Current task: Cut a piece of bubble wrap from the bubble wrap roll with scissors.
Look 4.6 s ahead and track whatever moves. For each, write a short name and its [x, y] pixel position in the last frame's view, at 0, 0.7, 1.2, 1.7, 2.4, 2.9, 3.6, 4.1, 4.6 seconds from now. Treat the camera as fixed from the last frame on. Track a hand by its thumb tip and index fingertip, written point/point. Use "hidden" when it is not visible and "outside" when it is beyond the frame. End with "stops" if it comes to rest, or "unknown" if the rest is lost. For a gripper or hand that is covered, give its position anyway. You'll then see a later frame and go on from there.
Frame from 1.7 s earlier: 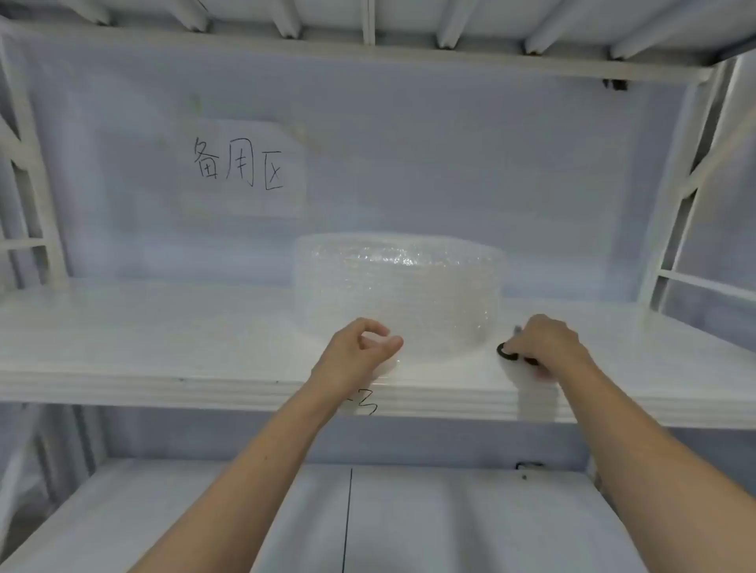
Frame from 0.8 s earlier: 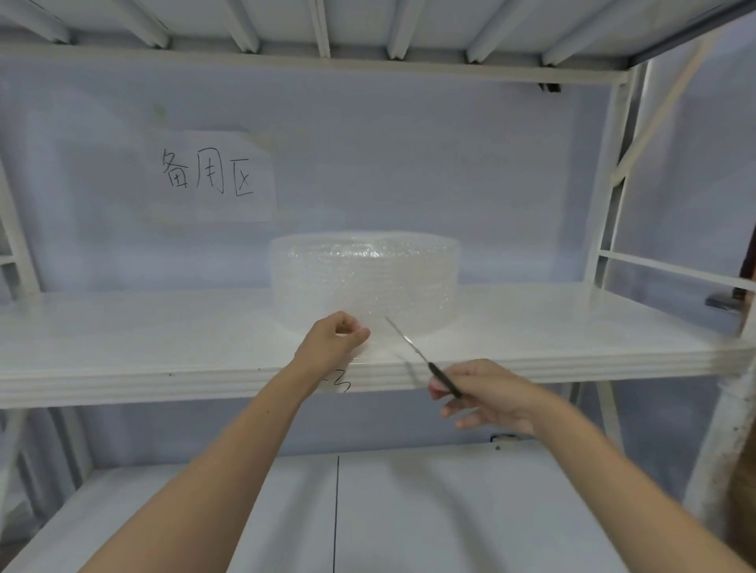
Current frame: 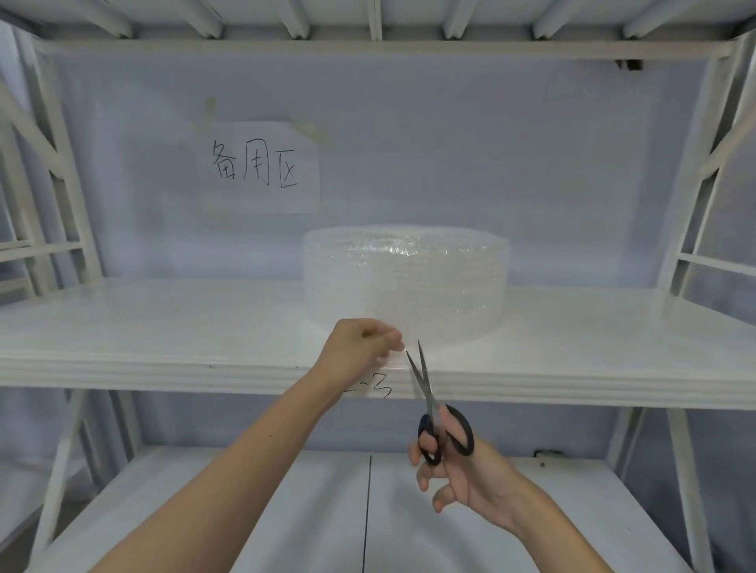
black-handled scissors: [433, 413] [407, 404] [404, 387] [408, 394] [394, 385] [397, 389] [392, 385] [389, 366] [393, 368]
left hand: [396, 335]/[400, 339] [367, 345]/[371, 354] [361, 343]/[365, 352] [358, 351]/[366, 353] [368, 349]/[372, 356] [373, 363]/[376, 370] [371, 333]/[371, 342] [372, 337]/[372, 344] [373, 318]/[374, 332]
right hand: [434, 409]/[432, 453] [409, 399]/[405, 449] [406, 388]/[404, 432] [411, 393]/[407, 441] [393, 384]/[399, 427] [391, 392]/[399, 431] [384, 394]/[392, 425] [384, 368]/[379, 406] [385, 374]/[396, 407]

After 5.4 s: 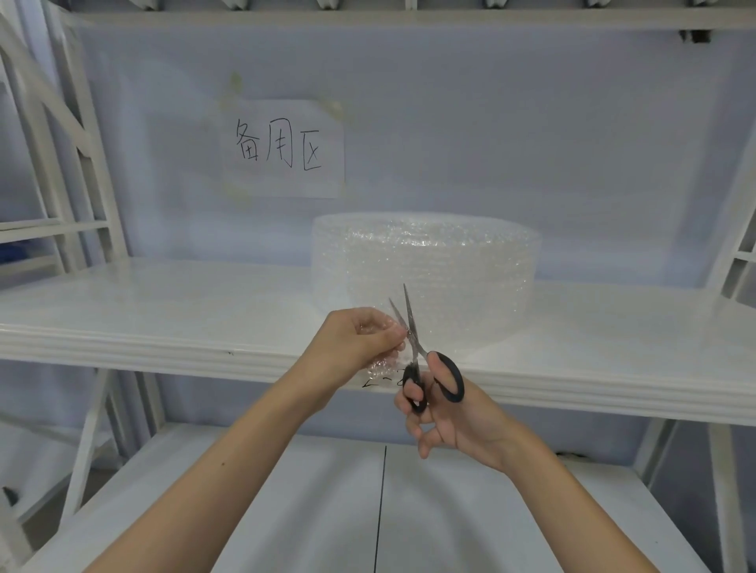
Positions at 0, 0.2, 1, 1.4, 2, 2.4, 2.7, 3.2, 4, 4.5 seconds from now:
black-handled scissors: [421, 357] [415, 354] [406, 344] [405, 340] [400, 330] [396, 312] [399, 312] [397, 300] [406, 289] [549, 311]
left hand: [405, 329]/[402, 336] [401, 332]/[398, 337] [381, 306]/[384, 317] [384, 306]/[387, 317] [382, 276]/[383, 295] [385, 293]/[387, 300] [387, 298]/[389, 305] [386, 305]/[388, 311] [370, 309]/[372, 316] [370, 312]/[372, 319]
right hand: [423, 354]/[418, 400] [414, 353]/[417, 395] [396, 348]/[403, 383] [392, 346]/[395, 375] [388, 335]/[396, 368] [388, 316]/[393, 357] [384, 316]/[392, 356] [386, 304]/[370, 340] [394, 297]/[379, 335] [533, 312]/[534, 352]

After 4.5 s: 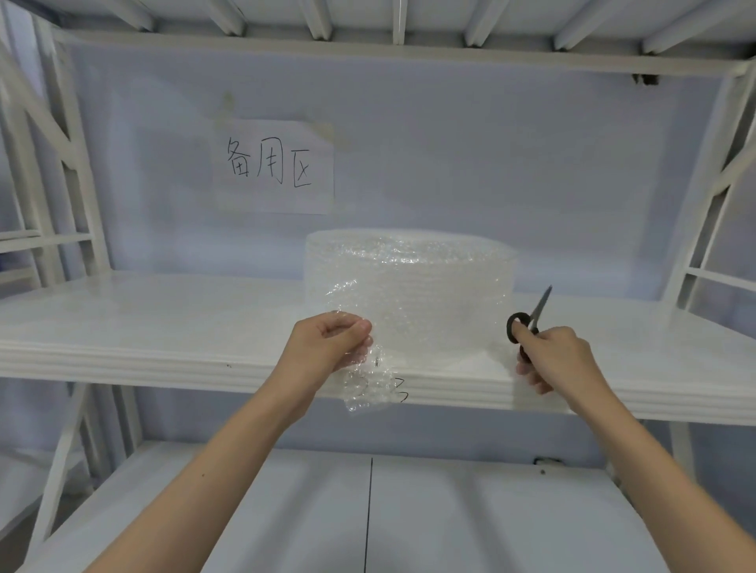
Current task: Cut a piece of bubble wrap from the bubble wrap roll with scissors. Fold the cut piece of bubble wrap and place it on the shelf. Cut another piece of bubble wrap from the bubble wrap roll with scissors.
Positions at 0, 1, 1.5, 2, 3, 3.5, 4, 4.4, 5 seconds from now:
black-handled scissors: [529, 323] [519, 347] [519, 347] [519, 347] [519, 347] [519, 347] [509, 342] [523, 347] [559, 363]
small clear bubble wrap piece: [361, 348] [309, 348] [279, 344] [285, 341] [231, 323] [203, 329] [215, 331] stops
left hand: [368, 325]/[370, 331] [320, 312]/[324, 319] [272, 334]/[285, 321] [268, 337]/[283, 318] [207, 318]/[205, 317] [220, 316]/[230, 315] [409, 328]/[401, 339] [406, 343]/[409, 349] [417, 351]/[415, 354]
right hand: [515, 324]/[517, 360] [316, 333]/[315, 327] [275, 324]/[281, 315] [278, 327]/[271, 313] [253, 310]/[255, 300] [346, 344]/[364, 369] [508, 341]/[531, 349] [523, 349]/[546, 352] [558, 372]/[553, 389]

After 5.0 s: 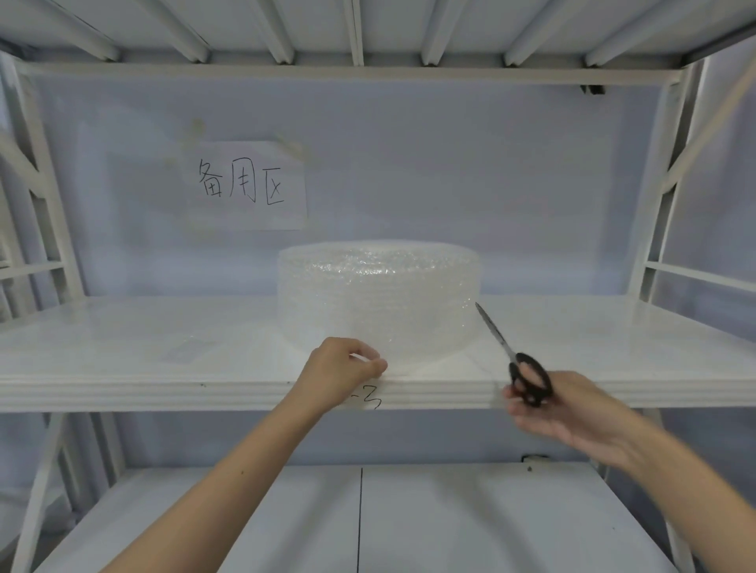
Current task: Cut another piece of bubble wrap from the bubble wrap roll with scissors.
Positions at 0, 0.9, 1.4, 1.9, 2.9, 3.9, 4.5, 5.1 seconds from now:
black-handled scissors: [517, 362] [432, 400] [420, 410] [407, 415] [394, 402] [391, 388] [389, 373] [388, 362]
left hand: [385, 359]/[384, 362] [396, 359]/[399, 367] [374, 376]/[378, 383] [362, 376]/[367, 380] [372, 356]/[373, 367] [368, 345]/[369, 356] [367, 343]/[368, 356] [368, 334]/[371, 344]
right hand: [514, 370]/[511, 386] [434, 397]/[423, 442] [422, 410]/[414, 453] [402, 416]/[408, 450] [381, 412]/[393, 441] [382, 398]/[391, 423] [376, 382]/[385, 410] [382, 370]/[383, 397]

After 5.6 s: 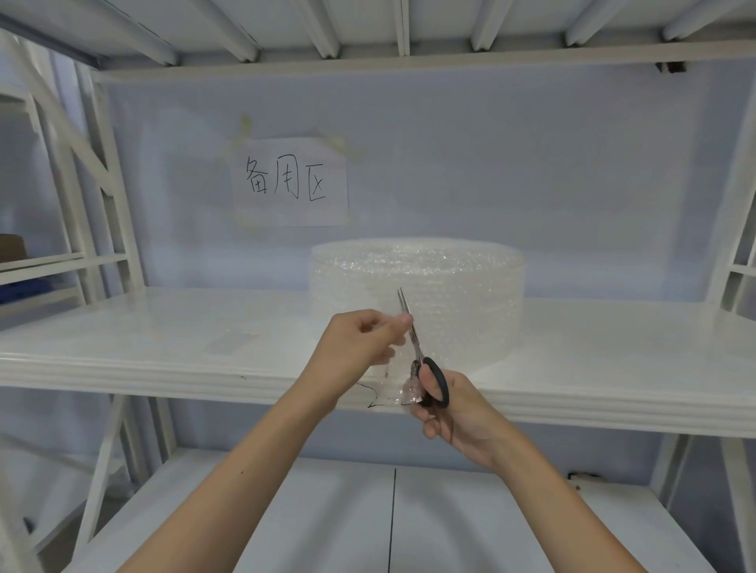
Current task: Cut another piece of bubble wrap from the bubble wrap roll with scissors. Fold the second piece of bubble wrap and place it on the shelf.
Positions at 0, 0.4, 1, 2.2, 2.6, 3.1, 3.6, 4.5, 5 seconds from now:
black-handled scissors: [421, 359] [421, 353] [414, 341] [489, 285] [562, 340] [534, 354] [553, 360] stops
small clear bubble wrap piece: hidden hidden [381, 352] [364, 336] [373, 346] [364, 343] [350, 379] [332, 372] [331, 369]
left hand: [407, 313]/[406, 332] [393, 321]/[398, 335] [392, 326]/[394, 337] [364, 330]/[376, 336] [370, 341]/[381, 349] [359, 335]/[370, 342] [334, 338]/[343, 337] [297, 367]/[313, 345] [297, 369]/[315, 340]
right hand: [414, 367]/[415, 393] [414, 352]/[407, 378] [409, 343]/[411, 377] [470, 293]/[453, 312] [551, 343]/[573, 372] [543, 334]/[550, 344] [345, 364]/[343, 368] [314, 354]/[307, 355] [314, 333]/[304, 343]

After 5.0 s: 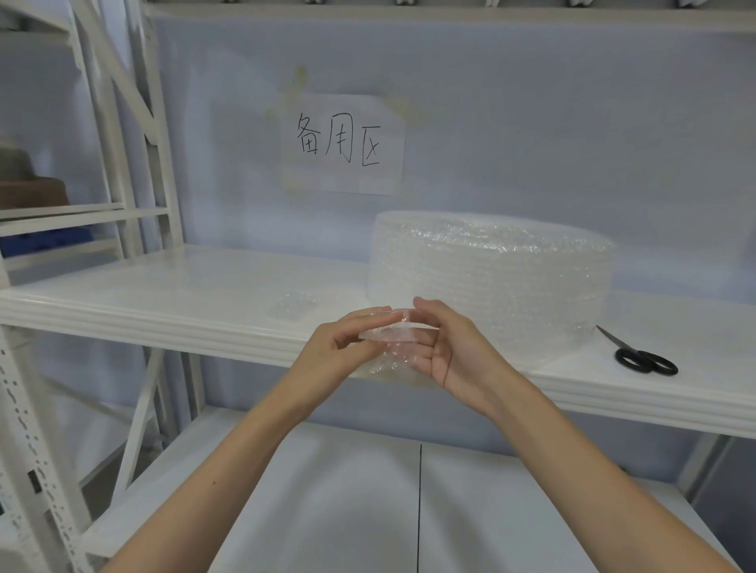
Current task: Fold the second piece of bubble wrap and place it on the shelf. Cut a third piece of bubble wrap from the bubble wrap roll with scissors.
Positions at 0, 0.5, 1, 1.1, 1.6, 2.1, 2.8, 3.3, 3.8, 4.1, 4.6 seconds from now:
black-handled scissors: [637, 354] [637, 354] [637, 354] [637, 354] [637, 354] [620, 349] [637, 354] [668, 358] [636, 377] [606, 423] [603, 444]
small clear bubble wrap piece: [393, 344] [367, 327] [324, 314] [323, 313] [311, 312] stops
left hand: [384, 342]/[405, 313] [357, 329]/[339, 292] [289, 317]/[291, 306] [281, 322]/[288, 311] [338, 324]/[354, 319] [505, 319]/[498, 320] [535, 331]/[541, 329] [537, 327]/[526, 311] [547, 320]/[557, 318] [544, 329]/[542, 320] [548, 361]/[552, 361]
right hand: [406, 306]/[392, 315] [380, 304]/[375, 301] [339, 299]/[346, 288] [340, 302]/[351, 293] [424, 314]/[432, 343] [635, 352]/[650, 362] [652, 363]/[690, 365] [668, 365]/[666, 389] [646, 396]/[638, 409] [622, 449]/[610, 458] [635, 451]/[621, 497]

